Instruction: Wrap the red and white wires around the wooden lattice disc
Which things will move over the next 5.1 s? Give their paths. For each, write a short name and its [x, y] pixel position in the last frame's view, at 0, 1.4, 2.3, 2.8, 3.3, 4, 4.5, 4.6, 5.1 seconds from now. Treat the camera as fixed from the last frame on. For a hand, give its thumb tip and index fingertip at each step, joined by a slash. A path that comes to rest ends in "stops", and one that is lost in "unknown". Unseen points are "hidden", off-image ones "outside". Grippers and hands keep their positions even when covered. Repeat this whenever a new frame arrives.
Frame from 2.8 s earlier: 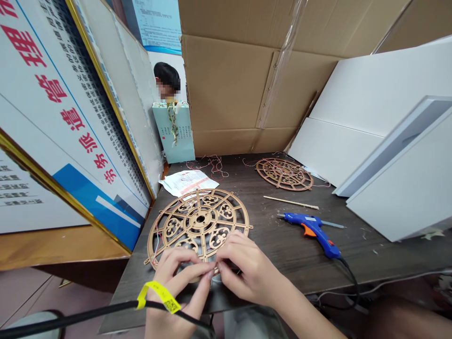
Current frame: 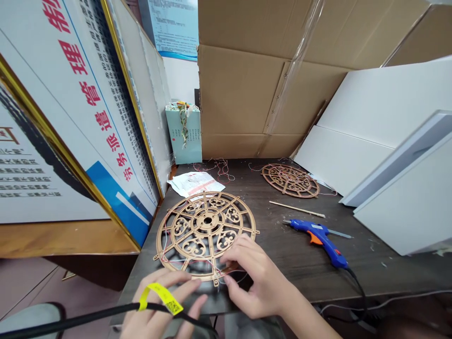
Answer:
wooden lattice disc: [207, 228] [202, 227] [194, 232] [193, 231] stops
red and white wires: [223, 273] [211, 271] [230, 285] [232, 293] [242, 267] [240, 276] [251, 275] [253, 273] [277, 283]
right hand: [231, 278]/[223, 269] [217, 276]/[218, 273] [256, 260]/[255, 281] [242, 284]/[239, 282] [271, 266]/[269, 259] [262, 263]/[259, 269] [321, 246]/[317, 248] [335, 244]/[332, 246] [424, 246]/[436, 258]

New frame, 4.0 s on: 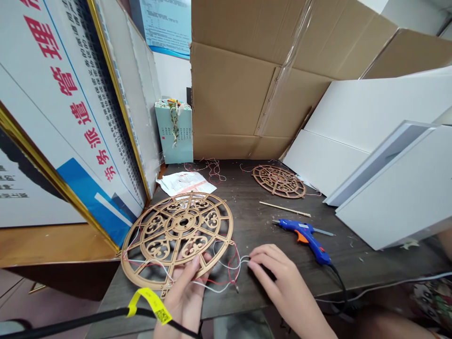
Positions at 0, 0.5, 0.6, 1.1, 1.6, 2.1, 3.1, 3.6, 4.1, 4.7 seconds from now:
red and white wires: [230, 278] [240, 276] [243, 274] [266, 283] [252, 287] [236, 297] [246, 252] [250, 262] [239, 230] [232, 245]
left hand: [198, 256]/[191, 253] [197, 256]/[189, 251] [197, 255]/[189, 249] [196, 254]/[187, 246] [197, 255]/[186, 244] [199, 252]/[192, 243] [199, 253]/[190, 234] [198, 254]/[189, 234] [201, 255]/[193, 240] [200, 254]/[192, 235]
right hand: [252, 264]/[249, 270] [307, 245]/[303, 246] [319, 242]/[317, 244] [394, 241]/[404, 252] [330, 259]/[336, 248] [246, 288]/[240, 282] [279, 223]/[276, 234] [314, 199]/[304, 210] [268, 180]/[276, 191] [237, 247]/[234, 242]

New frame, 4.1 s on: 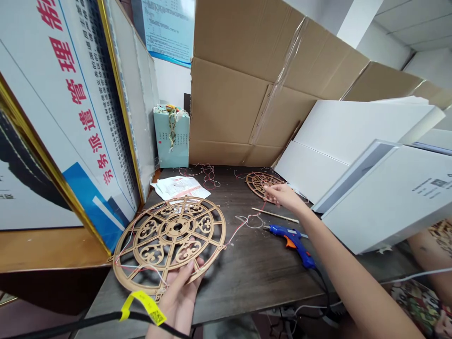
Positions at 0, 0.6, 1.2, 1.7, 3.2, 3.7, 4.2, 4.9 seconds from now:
red and white wires: [232, 235] [225, 250] [225, 253] [225, 271] [225, 265] [226, 263] [223, 266] [223, 247]
left hand: [195, 259]/[187, 245] [193, 258]/[186, 240] [194, 257]/[193, 245] [194, 258]/[191, 247] [208, 267]/[194, 243] [206, 267]/[188, 242] [206, 268]/[190, 242] [201, 265]/[192, 249]
right hand: [260, 187]/[267, 198] [230, 252]/[227, 247] [229, 245]/[231, 252] [237, 263]/[233, 262] [217, 256]/[216, 239] unknown

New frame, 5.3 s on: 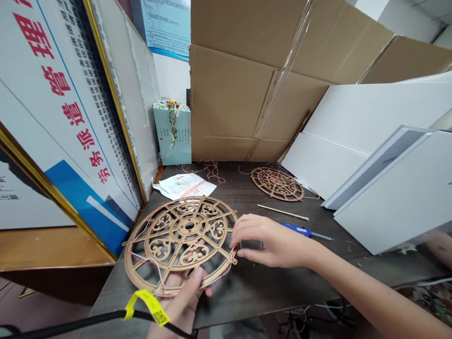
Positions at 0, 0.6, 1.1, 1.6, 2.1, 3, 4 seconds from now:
red and white wires: [231, 261] [247, 252] [245, 252] [243, 242] [244, 236] stops
blue hot glue gun: [299, 231] [299, 231] [300, 236] [279, 256] [262, 258] [257, 257] [258, 255]
left hand: [205, 266]/[195, 246] [207, 261]/[209, 249] [206, 267]/[209, 251] [205, 266]/[207, 247] [208, 265]/[210, 249] stops
right hand: [239, 258]/[232, 255] [271, 235]/[275, 229] [293, 240]/[306, 247] [279, 274]/[292, 259] [269, 273]/[275, 260] [270, 269]/[271, 257] [271, 268]/[273, 256]

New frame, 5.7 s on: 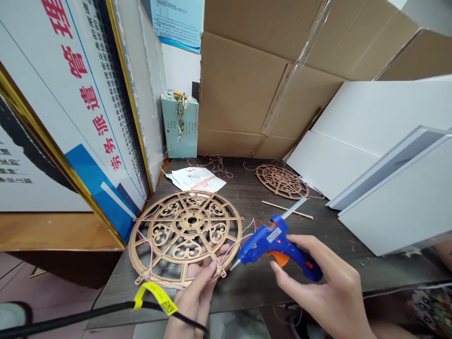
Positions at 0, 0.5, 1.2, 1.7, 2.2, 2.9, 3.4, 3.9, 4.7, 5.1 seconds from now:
red and white wires: [247, 231] [252, 245] [252, 246] [221, 263] [223, 266] [219, 267] [211, 267] [209, 267] [208, 268] [209, 271]
blue hot glue gun: [275, 241] [340, 240] [328, 240] stops
left hand: [213, 257]/[215, 241] [218, 259]/[214, 250] [219, 262]/[214, 249] [217, 261]/[209, 238] [216, 264]/[215, 245] [222, 277]/[216, 256] [205, 282]/[216, 284] [195, 271]/[213, 270] [193, 273]/[208, 269] [192, 278]/[208, 275]
right hand: [282, 259]/[288, 244] [331, 247]/[348, 251] [317, 247]/[324, 241] [236, 271]/[219, 272] [232, 277]/[221, 271] [229, 263]/[224, 263] [217, 265]/[214, 265] [215, 266]/[213, 272] [215, 268]/[215, 276] [216, 271]/[214, 273]

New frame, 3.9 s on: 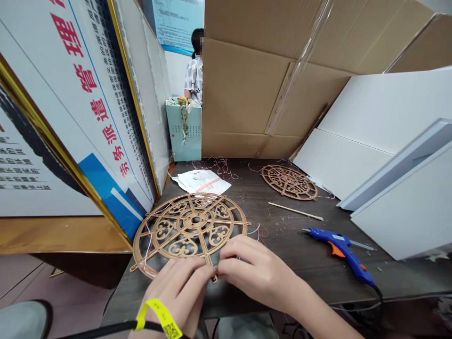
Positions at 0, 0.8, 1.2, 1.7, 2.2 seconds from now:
left hand: [202, 274]/[219, 273] [199, 276]/[214, 271] [199, 281]/[215, 278] [200, 280]/[213, 280] [196, 280]/[208, 278]
right hand: [221, 269]/[220, 275] [221, 271]/[221, 279] [223, 274]/[220, 276] [221, 275]/[216, 281] [224, 287]/[225, 279]

